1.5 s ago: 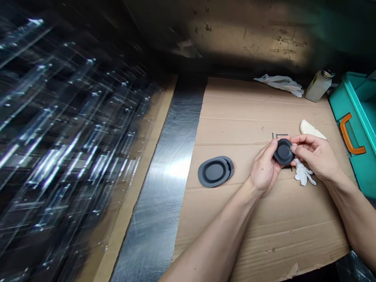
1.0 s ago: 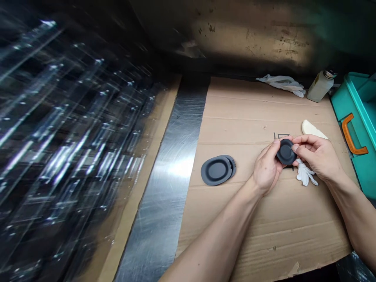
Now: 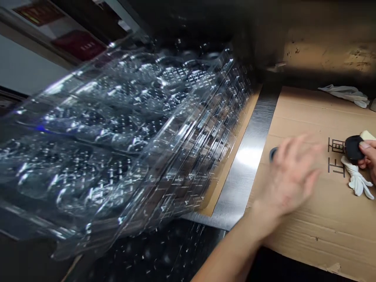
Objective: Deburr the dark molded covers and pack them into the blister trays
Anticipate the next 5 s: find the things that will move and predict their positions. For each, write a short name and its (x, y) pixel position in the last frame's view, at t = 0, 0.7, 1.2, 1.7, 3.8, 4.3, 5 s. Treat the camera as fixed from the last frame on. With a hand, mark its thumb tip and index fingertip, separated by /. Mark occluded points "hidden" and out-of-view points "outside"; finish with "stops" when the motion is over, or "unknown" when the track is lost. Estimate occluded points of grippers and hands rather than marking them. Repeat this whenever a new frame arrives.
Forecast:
dark molded cover: (354, 147) (343, 151) (343, 153) hidden hidden hidden hidden
dark molded cover: (273, 154) (286, 162) (289, 163) (285, 163) hidden hidden (283, 159)
left hand: (321, 170)/(324, 145) (300, 172)/(285, 145) (306, 176)/(284, 142) (301, 172)/(283, 142) unknown

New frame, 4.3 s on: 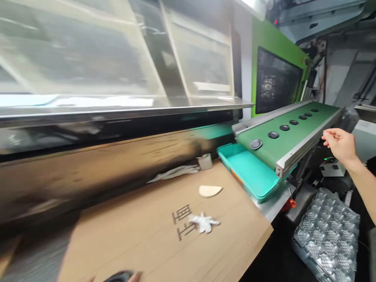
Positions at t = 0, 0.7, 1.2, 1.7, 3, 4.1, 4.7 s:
dark molded cover: (256, 144) (204, 174) (151, 230) (164, 227) (170, 227) (155, 214) (155, 214)
dark molded cover: (273, 135) (273, 135) (273, 135) (273, 135) (273, 135) (273, 135) (258, 132)
right hand: (323, 135)/(321, 134) (200, 179)/(192, 179) (157, 243)/(156, 209) (167, 238)/(162, 212) (166, 237)/(157, 213) (234, 140)/(235, 133) (257, 139)/(260, 133)

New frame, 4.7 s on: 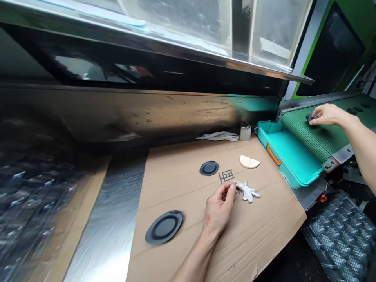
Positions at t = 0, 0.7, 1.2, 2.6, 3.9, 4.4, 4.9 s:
dark molded cover: (209, 168) (209, 168) (209, 168) (209, 168) (214, 188) (211, 181) (218, 175)
dark molded cover: (312, 118) (220, 187) (223, 186) (237, 157) (227, 155) stops
white glove used as a cloth: (247, 191) (247, 191) (247, 191) (247, 191) (248, 197) (237, 180) (222, 186)
left hand: (237, 183)/(236, 183) (211, 175)/(226, 173) (215, 176)/(231, 175) (224, 178)/(235, 181) (196, 180)/(218, 173) (196, 180)/(212, 172) (210, 175)/(222, 168)
right hand: (310, 125)/(312, 119) (218, 202)/(225, 180) (215, 205)/(231, 179) (237, 149)/(242, 151) (241, 187)/(247, 180) (232, 181)/(231, 181) (218, 186)/(214, 187)

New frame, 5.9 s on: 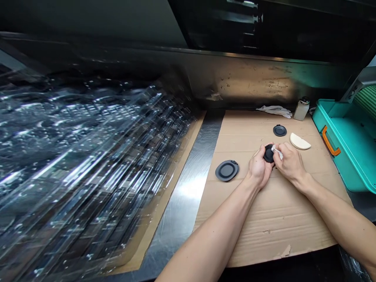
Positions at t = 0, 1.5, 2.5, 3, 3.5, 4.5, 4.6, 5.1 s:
dark molded cover: (269, 154) (273, 153) (269, 152) (277, 147) (273, 151) (284, 161) (284, 161) (277, 151)
white glove used as a cloth: (277, 153) (281, 150) (279, 147) (279, 155) (280, 152) hidden hidden (288, 153)
left hand: (264, 145)/(274, 143) (266, 144)/(276, 140) (264, 145)/(275, 141) (268, 145)/(278, 143) (267, 144)/(278, 143) (300, 169)/(282, 138) (299, 169)/(281, 140) (276, 147)/(274, 139)
right hand: (276, 151)/(275, 153) (276, 146)/(277, 148) (276, 151)/(275, 152) (272, 155)/(270, 154) (274, 156)/(275, 155) (286, 156)/(283, 152) (286, 156)/(283, 152) (284, 152)/(284, 153)

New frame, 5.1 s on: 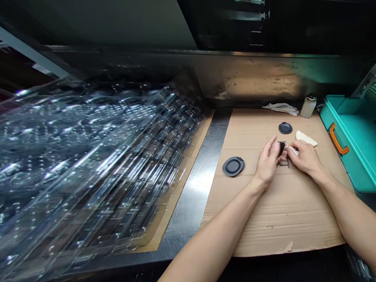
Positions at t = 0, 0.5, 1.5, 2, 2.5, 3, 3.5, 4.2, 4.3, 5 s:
dark molded cover: (233, 166) (233, 166) (233, 166) (233, 166) (233, 166) (233, 166) (233, 166) (251, 173) (262, 177) (257, 174)
dark molded cover: (281, 148) (275, 150) (278, 154) (283, 159) (284, 160) (275, 169) (276, 173) (276, 184) (277, 181) (281, 181)
white glove used as a cloth: (293, 150) (293, 150) (293, 147) (290, 151) (289, 152) (296, 153) (304, 155) stops
left hand: (280, 144)/(278, 137) (267, 144)/(279, 142) (268, 142)/(286, 149) (279, 141)/(291, 161) (281, 142)/(294, 158) (272, 154)/(284, 164) (269, 160)/(278, 162) (259, 181)/(256, 161) (269, 185)/(263, 165) (265, 188)/(276, 166)
right hand: (289, 149)/(289, 151) (289, 150)/(288, 150) (287, 147)/(284, 146) (287, 150)/(287, 154) (286, 150)/(287, 155) (277, 167)/(274, 145) (269, 181)/(263, 160) (268, 184)/(263, 164) (267, 193)/(259, 162) (283, 192)/(270, 165)

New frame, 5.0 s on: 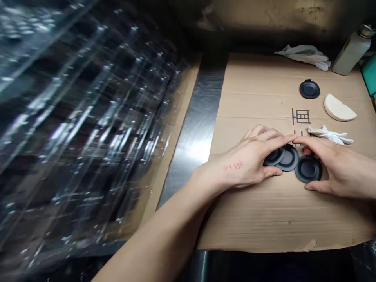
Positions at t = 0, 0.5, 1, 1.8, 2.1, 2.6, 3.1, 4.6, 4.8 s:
dark molded cover: (273, 155) (275, 162) (279, 164) (282, 165) (278, 163) (262, 157) (266, 158) (265, 156) (264, 156)
dark molded cover: (287, 157) (289, 161) (291, 162) (291, 162) (289, 160) (286, 161) (283, 150) stops
dark molded cover: (308, 168) (319, 160) (316, 160) (317, 163) (315, 162) (319, 164) stops
white glove used as a cloth: (332, 136) (332, 136) (332, 136) (332, 136) (332, 136) (332, 136) (332, 136) (331, 125) (326, 132)
left hand: (284, 174)/(300, 146) (290, 181)/(291, 149) (291, 176)/(294, 151) (291, 173)/(294, 154) (289, 173)/(292, 150) (281, 177)/(282, 145) (282, 163)/(287, 139) (285, 165)/(287, 139) (286, 164)/(287, 138)
right hand: (307, 181)/(291, 144) (315, 174)/(308, 141) (295, 172)/(287, 148) (296, 178)/(288, 151) (292, 173)/(283, 148) (292, 171)/(286, 150) (327, 134)/(324, 122) (328, 116)/(324, 119) (322, 123)/(318, 124)

